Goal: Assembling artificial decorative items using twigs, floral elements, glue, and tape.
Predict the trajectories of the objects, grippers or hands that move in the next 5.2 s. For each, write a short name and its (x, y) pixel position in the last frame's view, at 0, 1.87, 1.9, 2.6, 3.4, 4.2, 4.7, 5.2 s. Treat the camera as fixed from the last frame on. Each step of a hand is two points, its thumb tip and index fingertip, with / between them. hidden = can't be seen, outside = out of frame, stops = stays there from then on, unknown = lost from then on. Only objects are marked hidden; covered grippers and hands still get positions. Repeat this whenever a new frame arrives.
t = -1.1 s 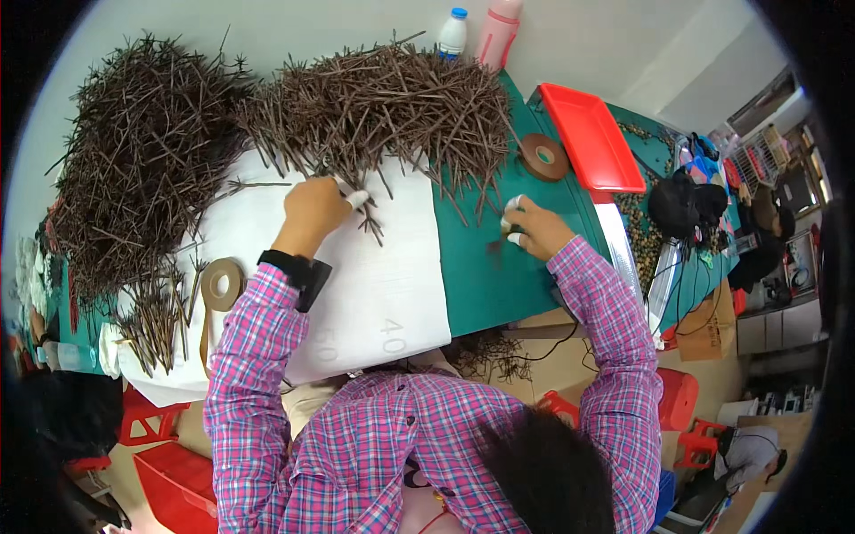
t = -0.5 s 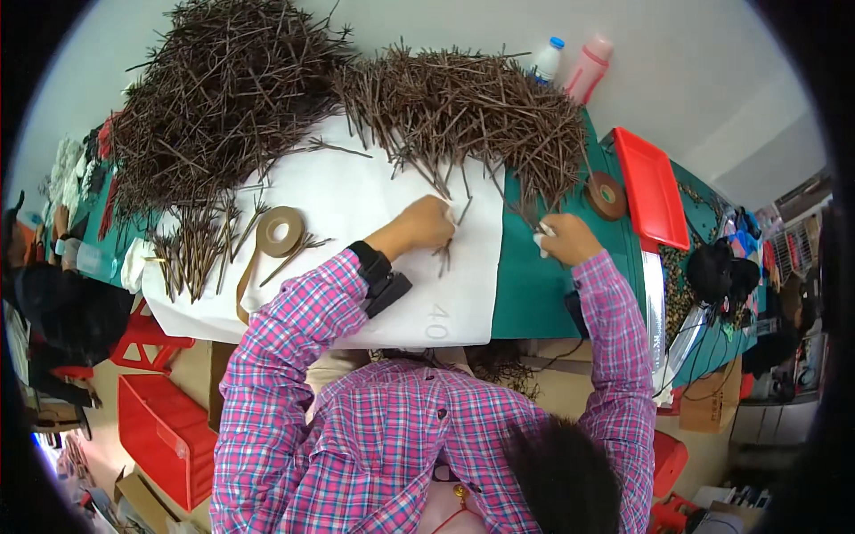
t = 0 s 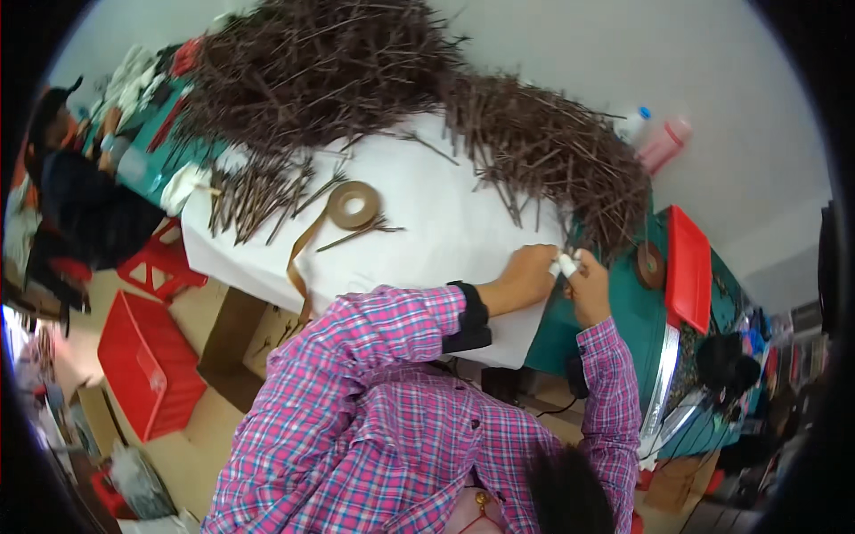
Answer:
brown tape roll with loose tail: (353, 206) hidden hidden (365, 204) (303, 286) (558, 325) (574, 342) (642, 331)
left hand: (553, 269)/(553, 262) (99, 407)/(116, 399) (98, 371)/(115, 365) (282, 296)/(286, 289) (319, 287)/(328, 268) (525, 317)/(536, 305) (516, 357)/(524, 366) (486, 301)/(487, 314)
right hand: (562, 261)/(556, 257) (371, 215)/(371, 208) (369, 212)/(368, 203) (380, 191)/(383, 173) (364, 246)/(319, 232) (575, 325)/(582, 300) (585, 338)/(584, 312) (647, 323)/(656, 301)

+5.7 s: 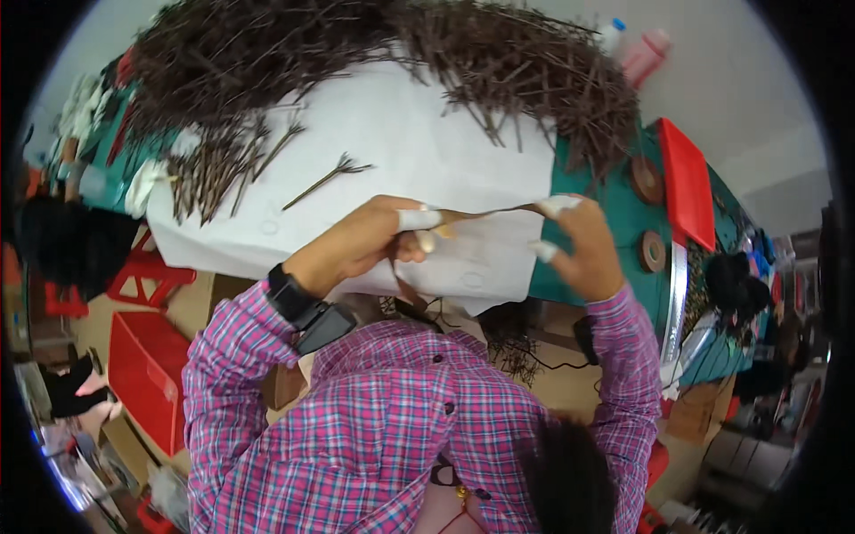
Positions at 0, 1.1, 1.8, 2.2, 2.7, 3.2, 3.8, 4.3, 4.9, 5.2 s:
tape-wrapped forked twig: (323, 182) (323, 182) (323, 182) (323, 182) (323, 182) (323, 182) (311, 146) (296, 144) (291, 150) (284, 153)
left hand: (436, 213)/(444, 233) (304, 248)/(305, 223) (468, 87)/(427, 43) (480, 79)/(447, 39) (536, 150)/(525, 101) (228, 252)/(230, 237) (216, 295)/(217, 284) (217, 276)/(221, 264) stops
right hand: (546, 241)/(546, 212) (558, 197)/(557, 180) (594, 133)/(610, 91) (587, 93)/(579, 48) (605, 121)/(590, 84) (461, 202)/(444, 188) (336, 132)/(328, 128) (319, 130)/(308, 126) (310, 127)/(292, 129) (294, 120)/(274, 122)

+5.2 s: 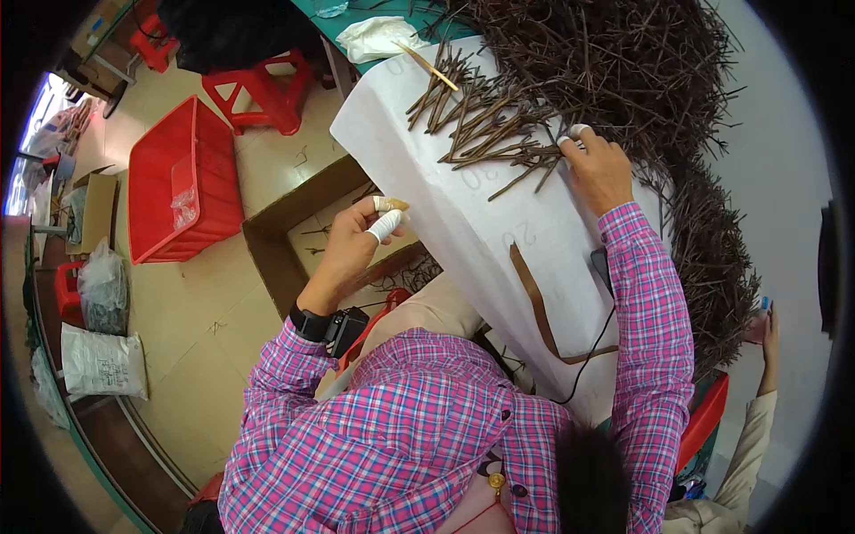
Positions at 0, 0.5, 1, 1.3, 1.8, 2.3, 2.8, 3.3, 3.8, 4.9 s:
white glue dish: (379, 39) (379, 39) (379, 39) (379, 39) (379, 39) (379, 39) (379, 39) (380, 35) (361, 29) (620, 225)
wooden glue stick: (427, 67) (427, 67) (427, 67) (427, 67) (427, 67) (427, 65) (441, 40) (445, 37) (441, 27) (704, 255)
small bunch of wrapped twigs: (488, 117) (478, 120) (485, 117) (483, 115) (462, 117) (468, 111) stops
left hand: (398, 217)/(407, 209) (413, 224)/(421, 218) (503, 227)/(525, 216) (485, 205)/(499, 190) (332, 59)/(336, 54) (354, 64)/(359, 65) (357, 59)/(361, 62) (353, 48)/(355, 52) (328, 46)/(330, 41) (594, 200)/(598, 200)
right hand: (579, 162)/(568, 146) (541, 139)/(527, 123) (553, 200)/(546, 187) (533, 177)/(525, 162) (490, 98)/(491, 88) (456, 83)/(459, 75) (486, 58)/(483, 49) (498, 62)/(494, 52) (504, 60)/(497, 53) (687, 330)/(683, 314)

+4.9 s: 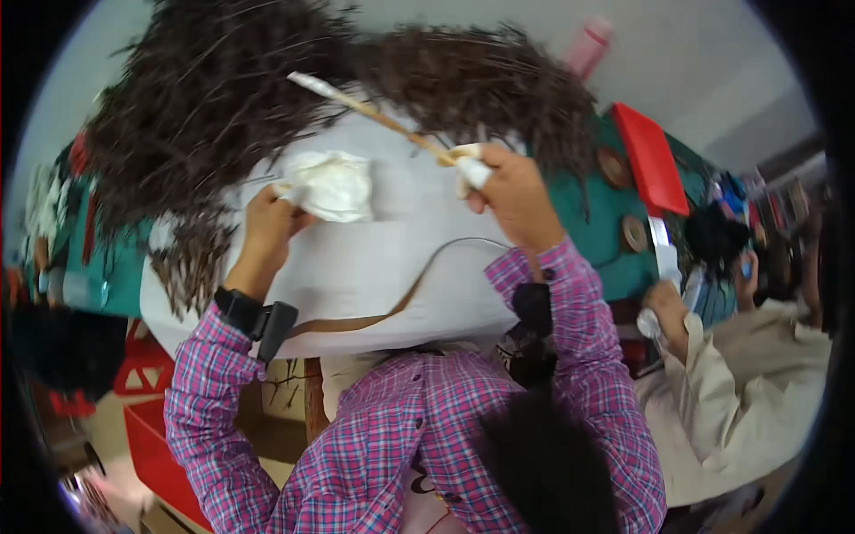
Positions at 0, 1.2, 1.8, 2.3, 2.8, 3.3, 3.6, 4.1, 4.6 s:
white glue dish: (330, 186) (368, 165) (377, 152) (371, 151) stops
wooden glue stick: (374, 115) (434, 168) (431, 164) (436, 159) stops
left hand: (301, 197)/(307, 190) (329, 176)/(336, 173) (332, 169)/(336, 155) (346, 174)/(346, 169) (249, 192)/(262, 197) (328, 341)/(345, 322) (261, 327)/(273, 290) (482, 261)/(490, 234) (459, 283)/(462, 285)
right hand: (470, 164)/(453, 159) (498, 176)/(493, 168) (486, 166)/(481, 158) (486, 165)/(482, 157) (509, 175)/(502, 162) (541, 215)/(539, 189) (596, 243)/(596, 224) (507, 255)/(508, 241) (549, 239)/(548, 232)

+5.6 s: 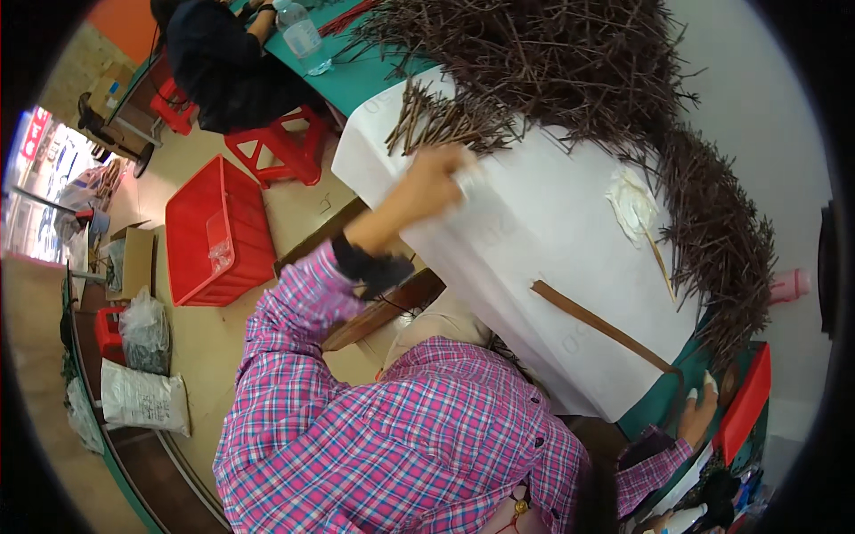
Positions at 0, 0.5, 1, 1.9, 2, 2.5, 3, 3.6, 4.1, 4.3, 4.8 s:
left hand: (470, 178)/(471, 174) (417, 135)/(411, 111) (367, 139)/(375, 131) (379, 136)/(376, 120) (435, 136)/(438, 121) (593, 127)/(600, 140) (590, 142)/(590, 155) (582, 138)/(585, 149) (583, 136)/(586, 148) (583, 135)/(586, 148) (567, 131)/(570, 141)
right hand: (699, 389)/(706, 378) (712, 372)/(717, 357) (708, 358)/(712, 341) (688, 355)/(692, 338) (676, 350)/(682, 334) (657, 345)/(663, 335) (648, 340)/(655, 330) (658, 343)/(672, 331) (663, 351)/(683, 335) (664, 353)/(682, 336) (657, 350)/(677, 340)

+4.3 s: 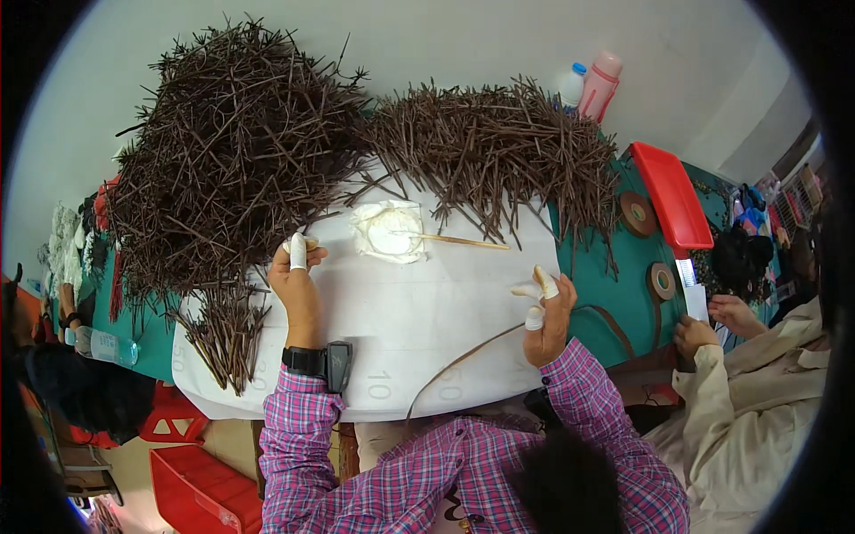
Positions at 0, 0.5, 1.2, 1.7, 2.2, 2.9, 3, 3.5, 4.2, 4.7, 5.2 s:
dark pronged twig: hidden hidden hidden hidden hidden hidden hidden (326, 315) (302, 365) (348, 334) (243, 399)
right hand: (536, 309)/(542, 272) (531, 309)/(542, 278) (507, 304)/(513, 286) (514, 306)/(517, 286) (617, 259)/(625, 254) (580, 269)/(576, 247) (524, 293)/(516, 266) (423, 362)/(410, 341) (435, 371)/(424, 367) (429, 343)/(428, 337) (473, 365)/(479, 358)

